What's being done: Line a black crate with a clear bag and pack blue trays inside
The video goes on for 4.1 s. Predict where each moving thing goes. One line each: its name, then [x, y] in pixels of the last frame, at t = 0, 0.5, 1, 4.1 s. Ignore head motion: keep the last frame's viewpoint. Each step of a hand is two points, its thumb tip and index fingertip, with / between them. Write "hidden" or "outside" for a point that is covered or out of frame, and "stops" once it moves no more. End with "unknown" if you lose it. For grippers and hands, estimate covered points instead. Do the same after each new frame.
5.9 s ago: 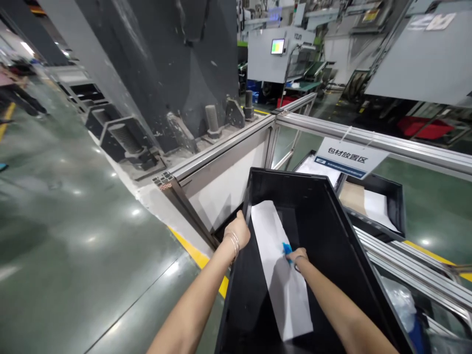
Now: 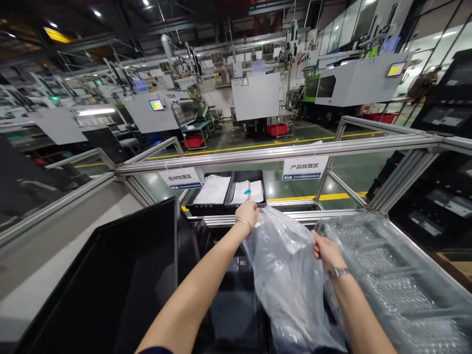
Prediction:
clear plastic bag: [289, 275] [294, 297] [293, 296] outside
left hand: [259, 212]/[259, 212] [264, 264]/[265, 263] [272, 293]/[272, 302] outside

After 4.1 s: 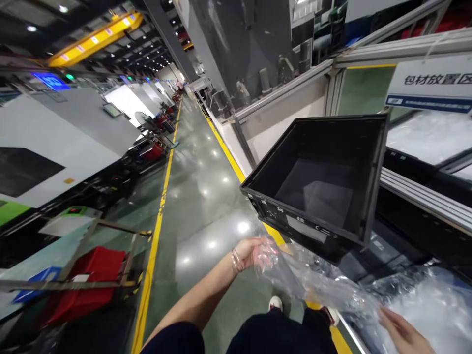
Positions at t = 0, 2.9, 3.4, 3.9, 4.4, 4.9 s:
clear plastic bag: [321, 285] [159, 280] [150, 277] [118, 328] [146, 308] [160, 326]
left hand: [265, 240]/[274, 244] [127, 224]/[146, 223] [126, 221]/[137, 221] [122, 264]/[158, 264] [133, 265]/[163, 260] [147, 287]/[173, 283]

